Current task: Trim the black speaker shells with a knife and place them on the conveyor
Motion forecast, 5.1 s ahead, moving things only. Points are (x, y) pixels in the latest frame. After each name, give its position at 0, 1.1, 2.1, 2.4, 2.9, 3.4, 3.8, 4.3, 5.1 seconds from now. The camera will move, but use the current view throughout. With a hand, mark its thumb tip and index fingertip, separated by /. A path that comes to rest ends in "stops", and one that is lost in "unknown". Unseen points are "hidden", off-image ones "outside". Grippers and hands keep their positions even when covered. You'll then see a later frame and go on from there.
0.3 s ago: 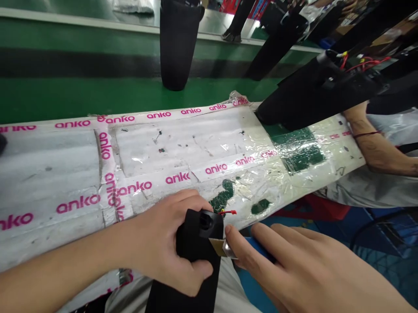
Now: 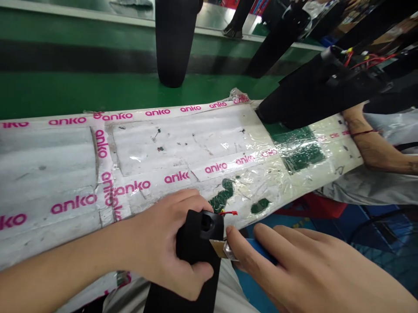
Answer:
blue utility knife: (253, 250) (229, 245) (230, 251) (229, 249) (228, 250) (228, 249) (228, 248) (223, 243) (224, 231)
black speaker shell: (188, 268) (189, 275) (187, 280) (186, 278) (186, 278) (185, 276) (187, 276) (188, 281) (167, 274)
left hand: (194, 260)/(198, 236) (200, 256)/(196, 232) (201, 262)/(188, 231) (201, 262)/(187, 231) (200, 263)/(187, 232) (201, 263)/(187, 232) (201, 262)/(189, 233) (208, 266)/(192, 236) (165, 286)/(186, 200)
right hand: (275, 266)/(225, 234) (274, 263)/(243, 254) (279, 267)/(233, 246) (277, 265)/(236, 249) (274, 266)/(234, 251) (272, 264)/(231, 245) (271, 267)/(235, 250) (257, 270)/(252, 278) (191, 245)/(205, 208)

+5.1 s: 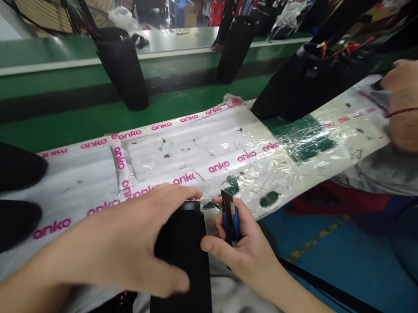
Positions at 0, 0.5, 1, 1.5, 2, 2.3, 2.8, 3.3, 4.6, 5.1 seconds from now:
blue utility knife: (231, 221) (241, 238) (242, 232) (211, 231) (235, 222) (230, 225) (227, 225) (227, 225) (223, 224) (221, 215)
black speaker shell: (183, 259) (197, 249) (196, 243) (170, 245) (197, 244) (196, 242) (199, 233) (199, 231) (200, 229) (198, 243)
left hand: (182, 267)/(193, 196) (215, 271)/(197, 207) (198, 281)/(199, 203) (172, 280)/(175, 216) (201, 230)/(185, 216) (209, 245)/(197, 216) (205, 248)/(196, 213) (207, 250)/(197, 215) (206, 241)/(194, 213) (207, 230)/(191, 216)
right hand: (201, 233)/(213, 204) (221, 238)/(215, 213) (226, 234)/(216, 208) (184, 254)/(185, 218) (215, 225)/(212, 208) (229, 222)/(217, 211) (234, 218)/(219, 209) (239, 222)/(220, 211) (250, 233)/(224, 214) (247, 228)/(235, 227)

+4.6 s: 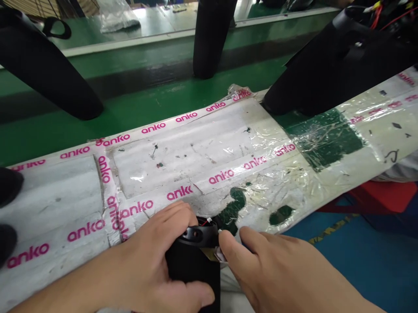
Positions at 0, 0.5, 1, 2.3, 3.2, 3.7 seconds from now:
blue utility knife: (223, 256) (220, 242) (251, 255) (261, 298) (219, 272) (224, 267)
black speaker shell: (193, 271) (190, 293) (183, 293) (201, 296) (199, 296) (198, 293)
left hand: (200, 286)/(186, 250) (203, 271)/(183, 251) (196, 284)/(178, 245) outside/(180, 241) outside/(188, 257) outside/(188, 256)
right hand: (256, 266)/(224, 246) (253, 262)/(237, 262) (252, 252)/(236, 242) (267, 294)/(238, 270) (250, 279)/(219, 252) (266, 277)/(223, 249)

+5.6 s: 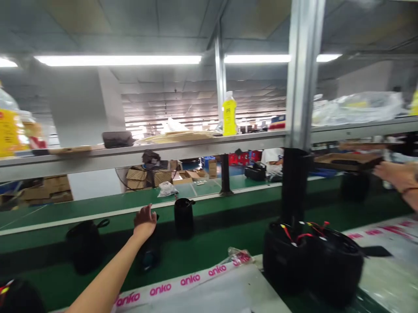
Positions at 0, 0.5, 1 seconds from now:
black speaker shell: (148, 249) (139, 253) (123, 260)
black speaker shell: (184, 217) (176, 286) outside

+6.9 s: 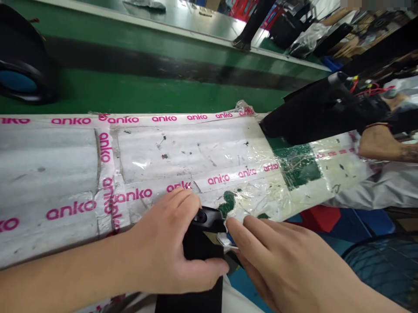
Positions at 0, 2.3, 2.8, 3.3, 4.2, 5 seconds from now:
blue utility knife: (229, 242) (218, 221) (229, 227) (240, 234) (263, 264) (263, 241)
black speaker shell: (196, 263) (191, 202) (197, 221) (203, 241) (220, 263) (228, 259)
right hand: (253, 240)/(227, 227) (195, 250)/(206, 215) unknown

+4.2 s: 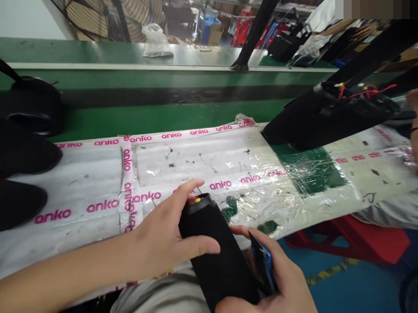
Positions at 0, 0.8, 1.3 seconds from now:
blue utility knife: (263, 265) (258, 240) (240, 281)
black speaker shell: (217, 256) (222, 252) (172, 272)
left hand: (219, 244)/(201, 187) (214, 240)/(207, 191) (206, 227)/(218, 236)
right hand: (228, 280)/(236, 228) (240, 255)/(238, 223) (237, 278)/(218, 254)

